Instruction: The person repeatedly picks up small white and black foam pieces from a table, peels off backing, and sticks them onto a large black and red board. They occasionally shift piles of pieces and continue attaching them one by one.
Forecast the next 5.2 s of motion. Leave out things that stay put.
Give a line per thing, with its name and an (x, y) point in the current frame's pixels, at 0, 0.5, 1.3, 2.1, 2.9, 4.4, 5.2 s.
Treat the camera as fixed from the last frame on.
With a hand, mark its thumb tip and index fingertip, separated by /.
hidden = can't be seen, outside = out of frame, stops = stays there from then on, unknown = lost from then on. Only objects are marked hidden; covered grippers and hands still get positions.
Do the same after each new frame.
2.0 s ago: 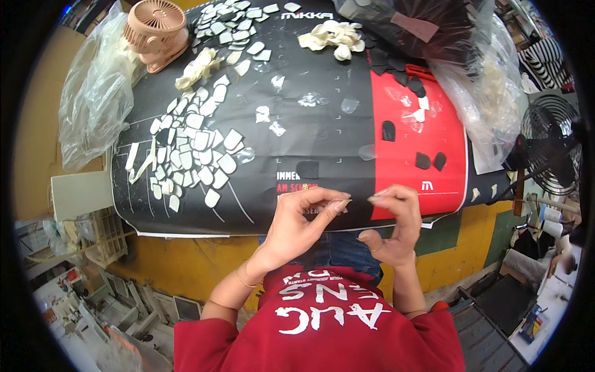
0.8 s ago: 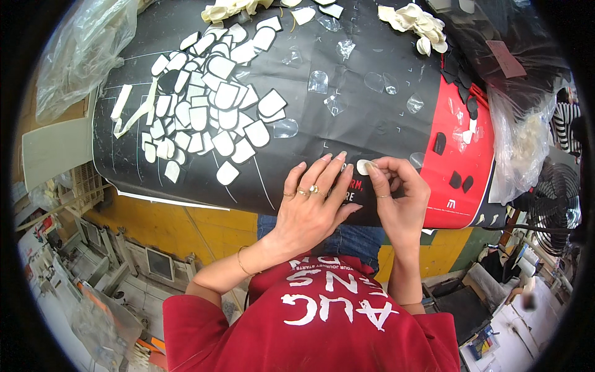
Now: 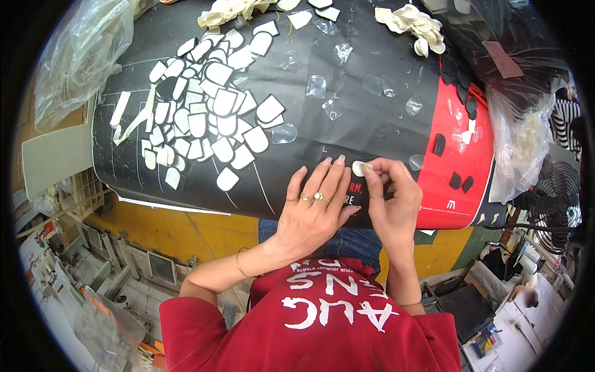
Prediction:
white foam piece: (359, 168) (359, 167) (369, 167) (358, 166) (357, 167) (358, 163) (346, 160)
left hand: (347, 207)/(345, 173) (346, 206)/(349, 171) (343, 208)/(344, 171) (344, 210)/(340, 170) (344, 210)/(340, 171) (335, 197)/(347, 162) (338, 168)/(338, 146)
right hand: (366, 167)/(371, 165) (364, 171)/(371, 166) (372, 165)/(378, 169) (366, 162)/(374, 169) (364, 162)/(374, 168) (376, 151)/(391, 149) (354, 160)/(358, 157)

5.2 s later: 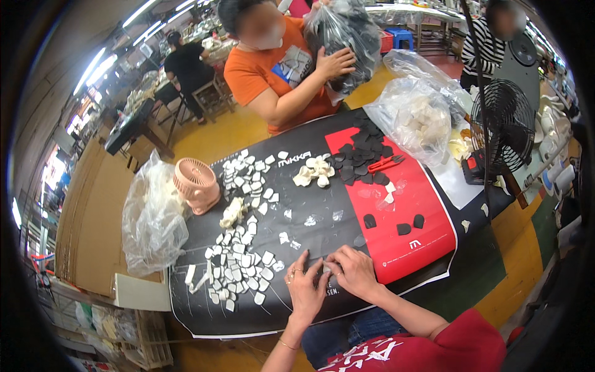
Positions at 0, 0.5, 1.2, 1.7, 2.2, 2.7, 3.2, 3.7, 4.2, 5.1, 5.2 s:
white foam piece: (326, 267) (281, 280) hidden hidden hidden hidden hidden hidden hidden hidden hidden
black foam piece: (326, 267) (281, 280) hidden hidden hidden hidden hidden hidden hidden hidden hidden
black foam piece: (418, 221) (418, 221) (419, 214) (344, 261) (324, 270) (318, 266) stops
black foam piece: (370, 221) (370, 221) (370, 221) (370, 221) (369, 220) (324, 253) stops
clump of cream foam pieces: (314, 171) (314, 171) (314, 171) (314, 171) (314, 171) (314, 171) (314, 171) (309, 172) (307, 186) (297, 199) (294, 195)
left hand: (327, 275)/(319, 263) (295, 271)/(290, 264) (288, 298)/(279, 287) (336, 294)/(331, 280) (334, 279)/(326, 259) (328, 279)/(321, 268) (319, 276)/(314, 267) (315, 271)/(310, 264) (282, 219)/(270, 203) (284, 199)/(289, 200) (281, 198)/(288, 197)
right hand: (328, 264)/(332, 262) (338, 255)/(342, 255) (420, 221)/(422, 211) (357, 254)/(357, 250) (378, 234)/(383, 222) (348, 248)/(344, 241) (386, 188)/(389, 181) (308, 178)/(304, 171) (307, 183)/(302, 177) (294, 197)/(295, 184) (293, 202)/(295, 186)

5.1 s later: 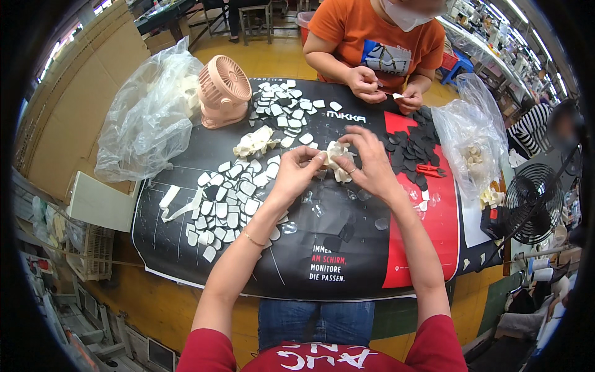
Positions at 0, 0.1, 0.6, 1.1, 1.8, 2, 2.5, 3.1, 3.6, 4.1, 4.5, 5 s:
clump of cream foam pieces: (337, 160) (336, 155) (331, 152) (329, 149) (349, 140) stops
white foam piece: hidden hidden hidden hidden (329, 154) (344, 181) (377, 260) (372, 260) (388, 261) (355, 266) (399, 249) (404, 244)
white foam piece: hidden hidden hidden hidden (329, 154) (343, 181) (374, 260) (371, 261) (393, 257) (362, 261) (367, 243) (398, 233)
left hand: (323, 154)/(325, 156) (321, 151)/(326, 153) (327, 153)/(329, 153) (323, 150)/(328, 151) (327, 154)/(330, 151) (339, 190)/(343, 180) (359, 270)/(376, 259) (358, 270)/(372, 258) (380, 276)/(379, 262) (337, 271)/(339, 261) (357, 246)/(361, 240) (397, 254)/(401, 245)
right hand: (338, 157)/(345, 144) (335, 162)/(345, 146) (343, 152)/(347, 148) (336, 162)/(338, 150) (365, 141)/(372, 131) (368, 197)/(370, 190) (380, 272)/(378, 267) (374, 271)/(371, 267) (393, 264)/(391, 262) (369, 274)/(371, 269) (404, 261)/(404, 258) (406, 255)/(407, 251)

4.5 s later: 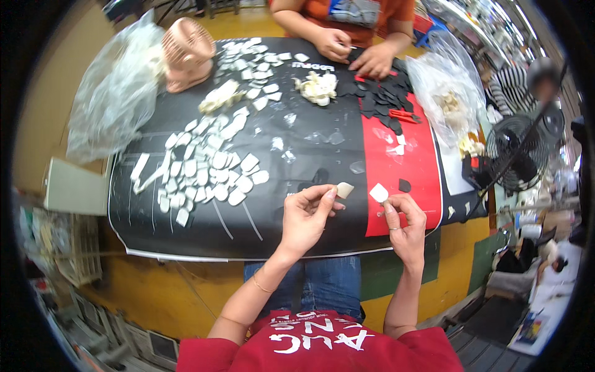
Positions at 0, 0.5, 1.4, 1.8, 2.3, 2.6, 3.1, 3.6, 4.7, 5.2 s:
black foam piece: (307, 190) (307, 190) (307, 190) (307, 190) (307, 190) (307, 190) (307, 190) (307, 190) (319, 207) (320, 207)
white foam piece: (378, 193) (384, 188) (384, 185) (374, 182) (388, 180) (381, 180) (381, 190) (357, 221) (333, 209) (331, 209)
white foam piece: (344, 190) (376, 178) stops
peeled backing film: hidden hidden hidden hidden hidden hidden (387, 188) (410, 159) stops
left hand: (333, 191)/(338, 187) (378, 199)/(381, 190) (375, 196)/(379, 187) (368, 185)/(369, 178) (379, 186)/(381, 180) (374, 186)/(374, 182) (372, 193)/(373, 187) (341, 225)/(351, 223) (318, 235)/(316, 212) (320, 233)/(319, 213)
right hand: (386, 206)/(385, 204) (387, 200)/(387, 197) (384, 198)/(386, 195) (388, 199)/(389, 197) (381, 192)/(386, 188) (386, 192)/(387, 188) (391, 191)/(392, 187) (376, 209)/(382, 189) (338, 207)/(338, 202) (335, 205)/(337, 205)

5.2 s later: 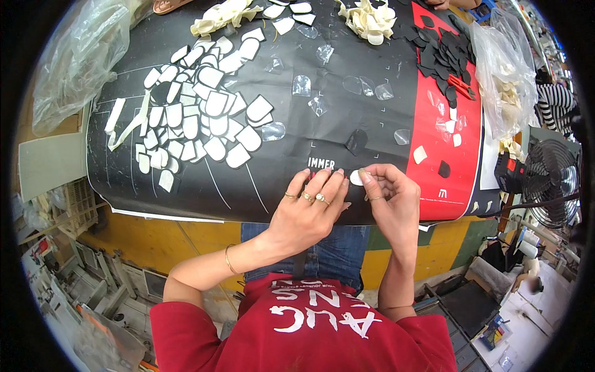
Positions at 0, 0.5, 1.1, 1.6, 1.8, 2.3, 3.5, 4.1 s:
white foam piece: (357, 178) (356, 176) (365, 214) (363, 187) (358, 181) (357, 177) (359, 174) (356, 178)
left hand: (338, 204)/(343, 181) (338, 204)/(345, 181) (353, 220)/(354, 211) (335, 199)/(336, 188) (338, 199)/(341, 182) (338, 199)/(341, 181) (334, 205)/(335, 185) (331, 209)/(337, 185)
right hand: (363, 175)/(364, 174) (363, 177)/(365, 173) (372, 241)/(379, 195) (369, 185)/(369, 181) (363, 178)/(363, 177) (362, 174)/(363, 174) (362, 176)/(370, 171) (365, 178)/(370, 176)

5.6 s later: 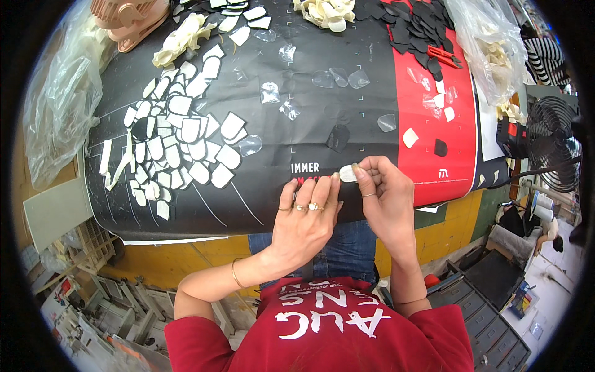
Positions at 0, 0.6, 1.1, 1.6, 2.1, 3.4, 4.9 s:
black foam piece: (344, 175) (344, 173) (349, 171) (346, 171) (230, 149) hidden hidden
black foam piece: (337, 139) (337, 139) (337, 139) (337, 139) (335, 137) (336, 161) (344, 157)
white foam piece: (348, 174) (347, 173) (350, 170) (346, 170) (230, 149) hidden hidden
left hand: (330, 205)/(335, 178) (332, 207)/(339, 177) (333, 205)/(337, 174) (328, 202)/(333, 174) (240, 162)/(230, 150) (314, 153)/(315, 141) (333, 185)/(335, 159)
right hand: (357, 169)/(361, 169) (356, 169)/(361, 168) (352, 172)/(368, 160) (366, 162)/(377, 159) (331, 152)/(340, 133) (350, 178)/(339, 160) (401, 141)/(410, 135)

